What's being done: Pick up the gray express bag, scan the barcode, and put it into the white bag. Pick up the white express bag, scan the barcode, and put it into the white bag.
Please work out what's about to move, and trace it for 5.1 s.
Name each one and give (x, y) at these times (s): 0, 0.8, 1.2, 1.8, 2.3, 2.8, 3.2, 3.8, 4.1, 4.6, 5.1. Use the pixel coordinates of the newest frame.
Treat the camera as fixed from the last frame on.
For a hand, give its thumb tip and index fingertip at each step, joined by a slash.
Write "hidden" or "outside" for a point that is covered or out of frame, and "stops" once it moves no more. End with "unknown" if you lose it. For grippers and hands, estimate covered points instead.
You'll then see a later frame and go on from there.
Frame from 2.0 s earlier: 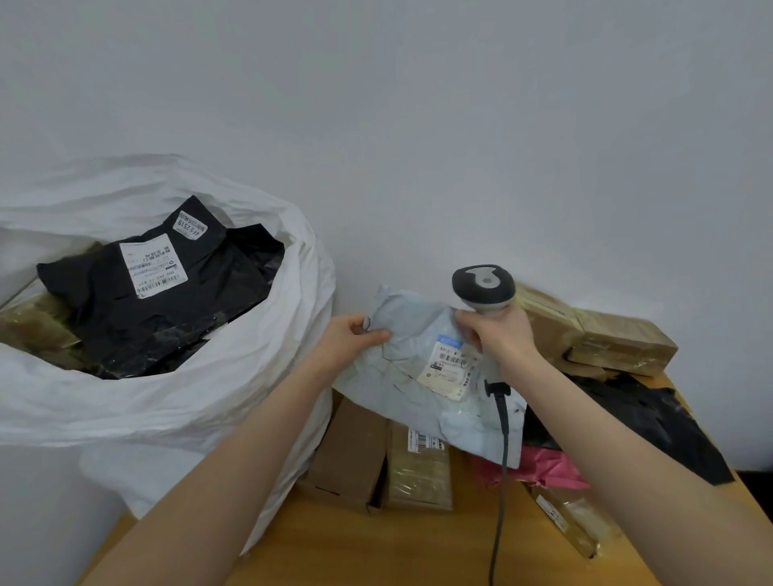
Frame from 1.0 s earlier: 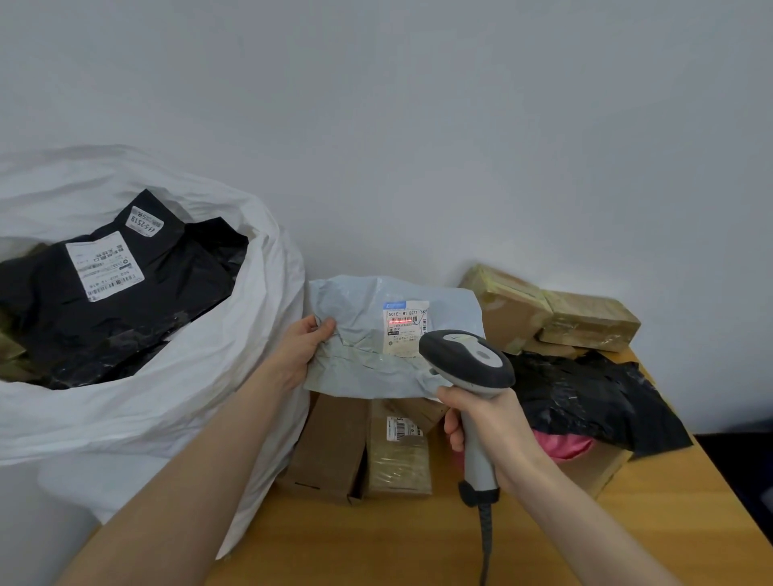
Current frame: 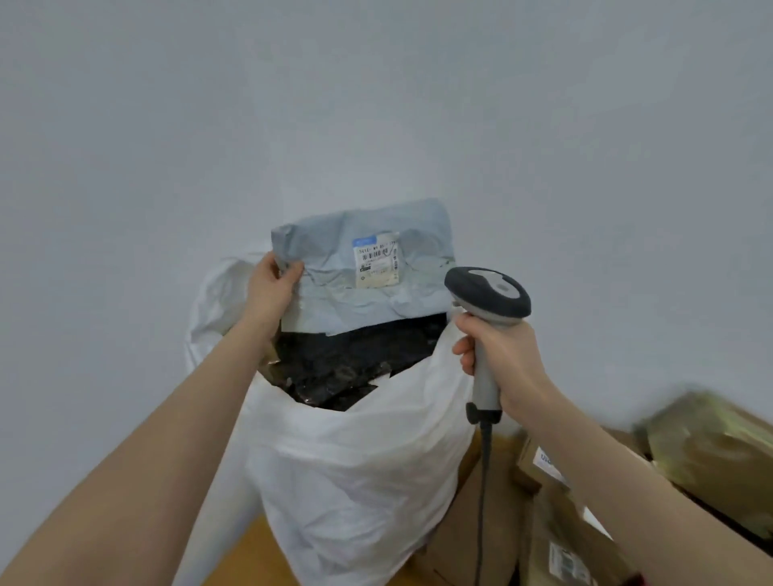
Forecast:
gray express bag: (362, 268) (326, 324) (318, 313) (329, 309) stops
flat white express envelope: (618, 489) (618, 489) (618, 489) (618, 489) (638, 500) (637, 493) (633, 443) (621, 529) (635, 534) (586, 472) (585, 469)
handheld barcode scanner: (487, 317) (448, 335) (501, 350) outside outside outside (769, 517) (740, 500) (770, 519) outside outside
left hand: (304, 266)/(297, 260) (356, 360)/(346, 329) (400, 309)/(383, 293) (683, 555)/(670, 475) (625, 535)/(624, 506) (607, 512)/(612, 506) (581, 449)/(581, 436) (592, 486)/(594, 479) (603, 497)/(602, 493) (565, 454)/(556, 449) (566, 453)/(555, 446)
right hand: (453, 319)/(455, 326) (423, 337)/(426, 343) (474, 349)/(476, 353) outside (771, 563)/outside (730, 553)/(733, 564) (704, 491)/(717, 497) (686, 506)/(701, 489) (707, 503)/(723, 500) (655, 579)/outside outside

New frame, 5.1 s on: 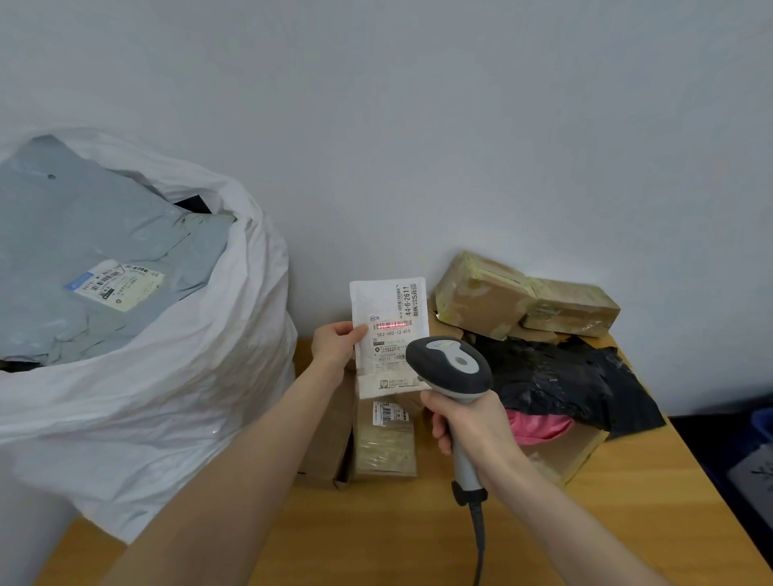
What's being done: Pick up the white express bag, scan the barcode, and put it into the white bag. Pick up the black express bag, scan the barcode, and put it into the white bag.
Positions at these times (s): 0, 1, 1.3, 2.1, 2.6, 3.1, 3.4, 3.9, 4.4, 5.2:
flat white express envelope: (390, 337) (229, 200) (156, 253) (144, 263) stops
black express bag: (550, 381) (550, 381) (550, 381) (550, 381) (535, 361) (493, 263) (432, 278) (392, 322) (404, 322) (390, 335)
handheld barcode scanner: (453, 389) (345, 257) (280, 256) (475, 345) (619, 366) (604, 329) (528, 302) (463, 281) (483, 281) (449, 358)
left hand: (364, 329)/(358, 327) (159, 167)/(168, 174) (120, 252)/(88, 213) (421, 334)/(418, 306) (564, 402)/(569, 369) (450, 249)/(450, 252) (396, 271)/(398, 268) (387, 286)/(399, 298) (392, 285)/(393, 272) (360, 305)/(363, 299)
right hand: (420, 396)/(432, 422) (315, 263)/(321, 271) (249, 260)/(257, 269) (448, 342)/(448, 353) (586, 358)/(587, 366) (565, 323)/(572, 328) (489, 297)/(507, 293) (426, 286)/(437, 284) (451, 298)/(461, 296) (414, 360)/(419, 374)

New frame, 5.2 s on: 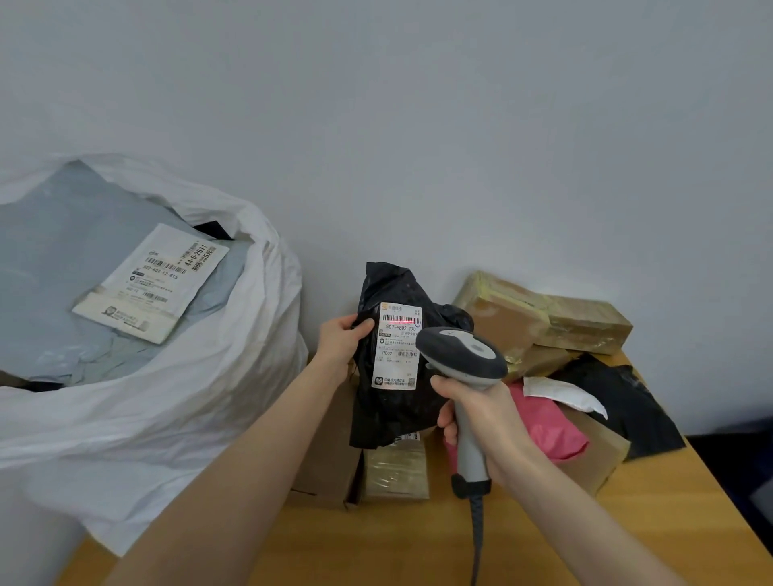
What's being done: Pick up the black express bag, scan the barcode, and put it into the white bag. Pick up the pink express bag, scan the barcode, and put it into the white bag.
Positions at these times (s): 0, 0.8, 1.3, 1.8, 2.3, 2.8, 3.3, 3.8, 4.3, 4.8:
black express bag: (402, 354) (404, 351) (402, 350) (403, 350) (366, 293) (118, 283) (141, 287) stops
pink express bag: (537, 425) (537, 425) (537, 425) (537, 425) (537, 425) (537, 425) (537, 425) (537, 425) (588, 405) (568, 380)
handheld barcode scanner: (464, 379) (475, 376) (477, 374) (473, 382) (420, 310) (200, 251) (309, 302) (579, 396) (642, 404) (640, 413)
left hand: (372, 323)/(374, 317) (374, 320)/(379, 314) (374, 320)/(379, 313) (375, 321)/(378, 315) (315, 264)/(320, 259) outside (237, 254)/(232, 222) (536, 446)/(517, 372) (531, 406)/(519, 403) (537, 406)/(515, 383)
right hand: (428, 381)/(434, 396) (437, 374)/(444, 392) (442, 369)/(443, 377) (436, 382)/(444, 399) (383, 310)/(382, 313) (158, 254)/(167, 263) (279, 303)/(283, 307) (545, 388)/(543, 398) (608, 397)/(609, 402) (606, 405)/(606, 412)

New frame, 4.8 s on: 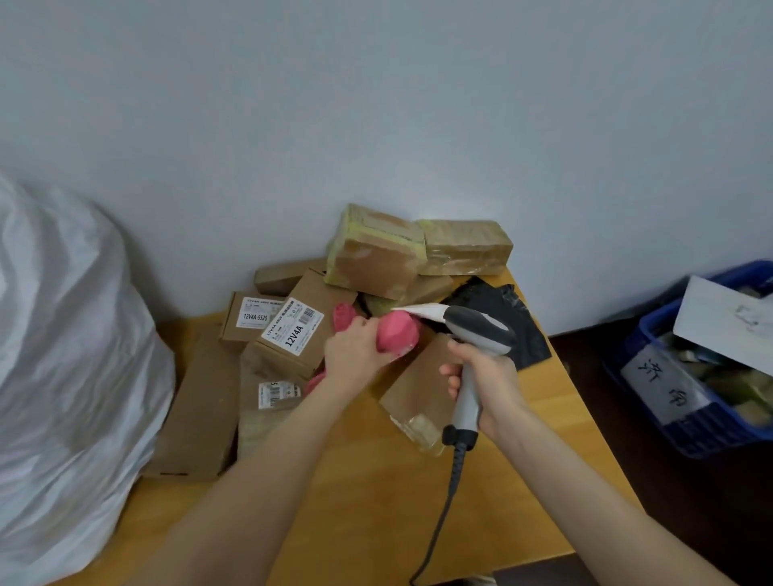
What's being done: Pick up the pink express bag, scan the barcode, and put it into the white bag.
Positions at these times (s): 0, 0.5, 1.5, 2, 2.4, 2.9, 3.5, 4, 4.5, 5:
pink express bag: (380, 338) (241, 289) (234, 348) (244, 345) (254, 342) (255, 342) (258, 338) (212, 324) outside outside
handheld barcode scanner: (477, 350) (393, 312) (315, 391) (317, 395) (322, 391) (319, 396) (317, 393) (276, 329) outside outside
left hand: (400, 349)/(380, 327) (193, 269)/(194, 271) (214, 320)/(205, 319) (213, 316)/(203, 318) (217, 316)/(207, 320) (215, 320)/(207, 323) (213, 317)/(204, 320) (154, 304)/(142, 303) outside outside
right hand: (446, 347)/(446, 354) (351, 310)/(362, 302) (274, 402)/(282, 430) (275, 407)/(285, 435) (274, 396)/(282, 402) (277, 408)/(286, 433) (271, 405)/(281, 425) (227, 346)/(240, 358) outside outside

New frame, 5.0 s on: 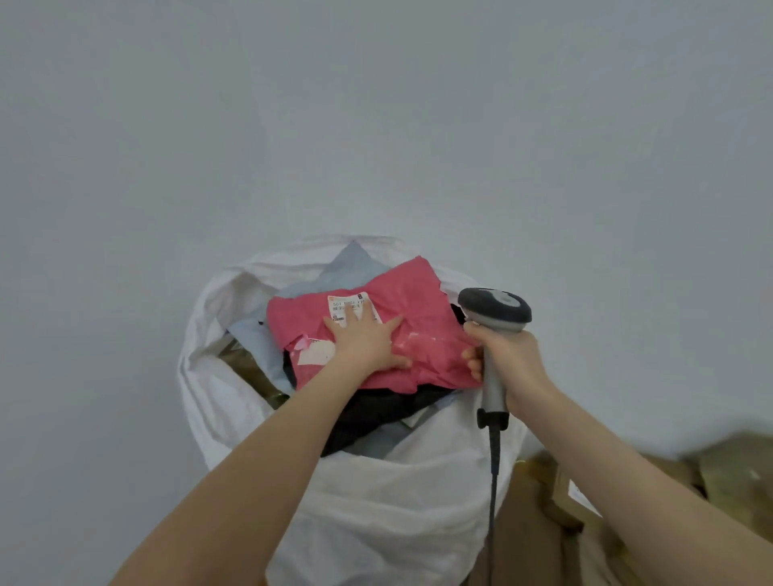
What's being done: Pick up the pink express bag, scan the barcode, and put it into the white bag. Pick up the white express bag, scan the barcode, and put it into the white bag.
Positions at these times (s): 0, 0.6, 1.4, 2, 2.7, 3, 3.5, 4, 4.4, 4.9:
pink express bag: (374, 329) (346, 321) (396, 319) stops
small white express bag with red logo: outside outside outside outside outside (765, 549) (729, 558) (731, 560) (721, 545) (437, 320)
handheld barcode scanner: (494, 330) (519, 356) outside outside outside outside outside outside outside (623, 383)
left hand: (414, 364)/(401, 314) (383, 331)/(369, 308) outside outside (745, 517)/(743, 521) (694, 506)/(700, 506) (670, 523)/(673, 519) (672, 523)/(676, 522) (669, 515)/(671, 512) (397, 307)/(400, 313)
right hand: (464, 326)/(465, 338) (489, 352)/(491, 360) outside outside outside outside outside outside outside (583, 382)/(584, 392)

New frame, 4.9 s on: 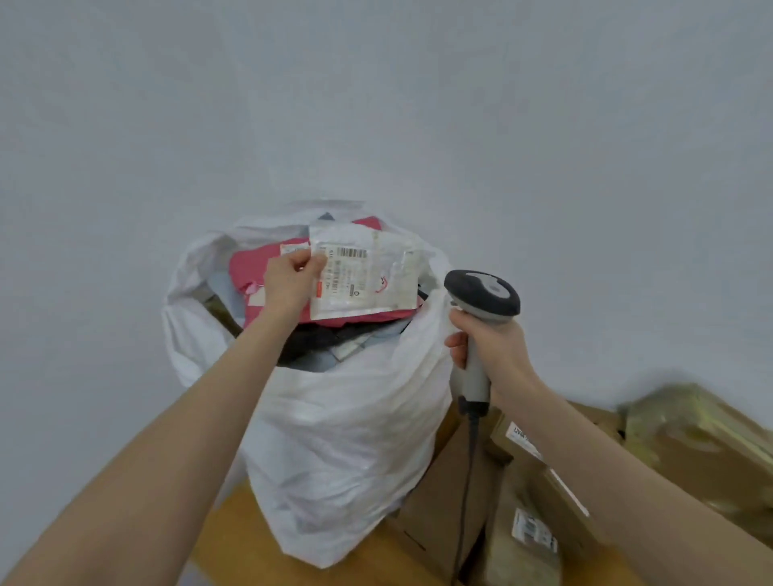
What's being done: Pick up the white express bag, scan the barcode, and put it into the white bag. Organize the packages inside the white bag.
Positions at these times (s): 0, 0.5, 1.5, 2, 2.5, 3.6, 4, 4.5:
pink express bag: (302, 275) (302, 275) (310, 270) (317, 283) (309, 293) (300, 286) stops
small white express bag with red logo: (362, 272) (340, 334) (311, 342) stops
handheld barcode scanner: (481, 317) (447, 352) (464, 188) (401, 210) (389, 244) (377, 168) (386, 181) (409, 232)
large white sack: (320, 381) (324, 378) (328, 360) (328, 360) (324, 358) (316, 307) (329, 317) (322, 343)
left hand: (319, 259)/(325, 265) (356, 334)/(361, 330) (360, 258)/(356, 232) (349, 289)/(354, 248) (340, 300)/(348, 262) (241, 168)/(222, 181) (251, 187)/(244, 196) (217, 229)/(180, 204)
right hand: (449, 316)/(452, 324) (408, 349)/(434, 352) (436, 197)/(448, 195) (382, 219)/(398, 213) (383, 258)/(395, 252) (365, 184)/(369, 180) (372, 195)/(380, 186) (384, 240)/(401, 239)

